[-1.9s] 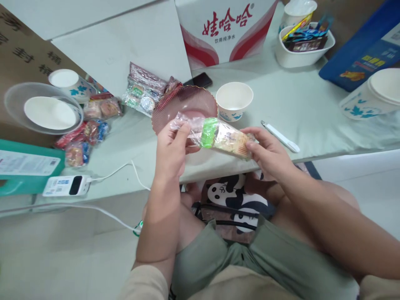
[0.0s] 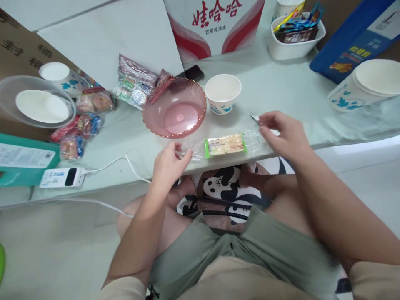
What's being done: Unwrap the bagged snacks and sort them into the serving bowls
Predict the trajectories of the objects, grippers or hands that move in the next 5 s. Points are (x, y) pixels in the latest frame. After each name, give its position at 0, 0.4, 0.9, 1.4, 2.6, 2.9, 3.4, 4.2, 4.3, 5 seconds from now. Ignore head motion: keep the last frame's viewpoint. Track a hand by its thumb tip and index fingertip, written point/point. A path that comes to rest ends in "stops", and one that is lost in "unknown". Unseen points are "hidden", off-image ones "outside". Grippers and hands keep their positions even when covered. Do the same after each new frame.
green-edged cracker packets: (226, 146) (225, 143) (232, 140) (235, 139) (234, 139) (234, 139) (229, 139) (234, 138) stops
clear plastic wrap: (221, 147) (217, 145) (216, 145) (230, 142) (234, 140) (231, 141) (229, 140) (228, 141) (223, 143) (226, 139)
left hand: (191, 151)/(184, 148) (194, 142)/(196, 146) (180, 135)/(182, 143) (211, 145)/(207, 139) (216, 148)/(214, 142) (208, 151)/(207, 153) (202, 138)/(206, 138) (202, 147)/(198, 142) (203, 154)/(201, 145) (191, 148)/(191, 148)
right hand: (257, 132)/(252, 123) (243, 143)/(239, 133) (251, 135)/(245, 127) (253, 128)/(254, 117) (258, 138)/(250, 124) (259, 131)/(255, 132) (256, 134)/(251, 132) (260, 125)/(257, 113) (253, 131)/(249, 121) (266, 121)/(262, 121)

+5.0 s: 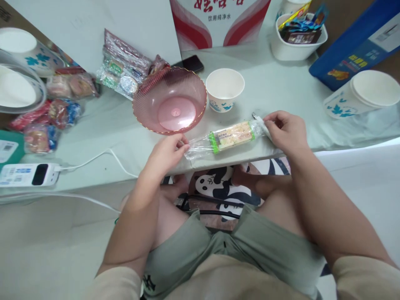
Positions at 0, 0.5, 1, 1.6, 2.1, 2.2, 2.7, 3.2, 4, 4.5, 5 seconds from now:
green-edged cracker packets: (233, 137) (238, 133) (233, 135) (232, 137) (230, 138) (232, 138) (231, 135) (234, 138) (245, 128) (241, 131) (233, 132)
clear plastic wrap: (225, 139) (230, 137) (229, 138) (232, 137) (230, 138) (232, 139) (229, 136) (232, 139) (242, 131) (250, 126) (239, 132)
left hand: (188, 146)/(187, 147) (201, 141)/(197, 139) (213, 136)/(212, 140) (205, 136)/(205, 142) (205, 141)/(198, 148) (204, 143)/(197, 150) (199, 142)/(193, 145) (199, 140)/(194, 146) (227, 154)/(221, 142) (226, 150)/(225, 147) (233, 150)/(220, 144)
right hand: (267, 123)/(262, 122) (264, 122)/(260, 111) (248, 130)/(239, 119) (263, 127)/(260, 127) (265, 129)/(265, 130) (269, 125)/(270, 128) (263, 128)/(265, 126) (269, 117)/(272, 121) (277, 105)/(262, 108) (250, 132)/(246, 126) (250, 123)/(245, 116)

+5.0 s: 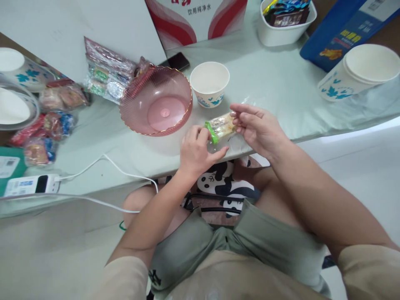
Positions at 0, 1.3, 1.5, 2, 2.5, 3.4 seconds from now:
green-edged cracker packets: (221, 127) (225, 121) (225, 119) (226, 118) (227, 118) (222, 119)
clear plastic wrap: (226, 127) (217, 129) (216, 126) (214, 125) (214, 124) (213, 151)
left hand: (224, 146)/(210, 141) (196, 132)/(195, 136) (204, 135)/(198, 139) (195, 143)/(194, 148) (199, 145)/(200, 126) (203, 137)/(203, 118)
right hand: (233, 116)/(230, 110) (216, 145)/(209, 135) (220, 145)/(206, 141) (241, 135)/(226, 138) (232, 148)/(223, 148) (216, 138)/(214, 120)

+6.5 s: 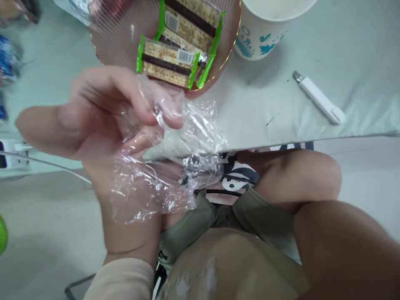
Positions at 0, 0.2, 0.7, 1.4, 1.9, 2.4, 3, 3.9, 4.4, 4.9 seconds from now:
clear plastic wrap: (172, 154) (174, 154) (188, 151) (156, 161) (224, 110) (230, 112) (215, 111) outside (272, 104) (237, 55)

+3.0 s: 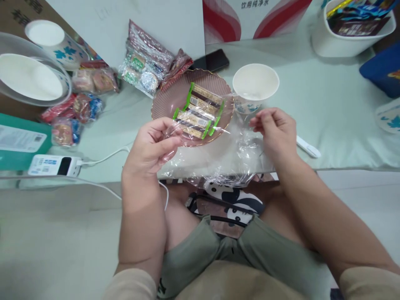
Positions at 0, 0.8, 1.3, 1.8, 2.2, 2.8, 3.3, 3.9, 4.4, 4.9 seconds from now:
clear plastic wrap: (222, 146) (282, 83) (256, 143) (232, 122) (218, 128) (213, 137) (222, 148) (209, 154) (203, 140) (209, 144)
left hand: (187, 139)/(181, 135) (219, 153)/(195, 100) (249, 157)/(245, 158) (204, 116)/(207, 131) (181, 107)/(187, 124) (122, 111)/(118, 96) (186, 134)/(185, 139) (164, 106)/(159, 120) (174, 105)/(169, 120) (157, 105)/(154, 121)
right hand: (259, 109)/(259, 117) (273, 105)/(273, 115) (270, 102)/(272, 113) unknown

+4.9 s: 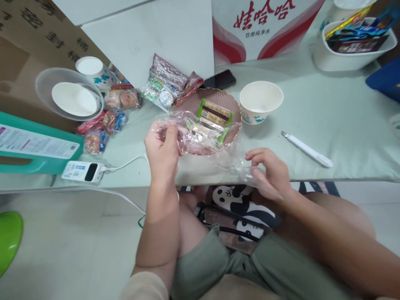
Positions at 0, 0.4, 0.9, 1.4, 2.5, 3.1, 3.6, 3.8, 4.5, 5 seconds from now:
clear plastic wrap: (220, 152) (232, 144) (228, 147) (231, 146) (232, 179) (251, 152) (253, 167) (252, 167) (244, 152) (244, 166)
left hand: (176, 119)/(173, 132) (183, 125)/(179, 136) (180, 129)/(179, 138) (177, 131)/(176, 136) (238, 160)/(244, 140) (240, 157)/(240, 151) (246, 148)/(228, 153) (256, 166)/(241, 154) (237, 143)/(228, 145) (227, 147)/(227, 160)
right hand: (252, 167)/(252, 171) (294, 136)/(296, 134) (278, 135)/(282, 155) (242, 173)/(248, 162) (275, 161)/(262, 167) (262, 159)/(262, 160) (260, 165)/(261, 146) (256, 160)/(265, 157) (257, 156)/(254, 149) (267, 157)/(260, 167)

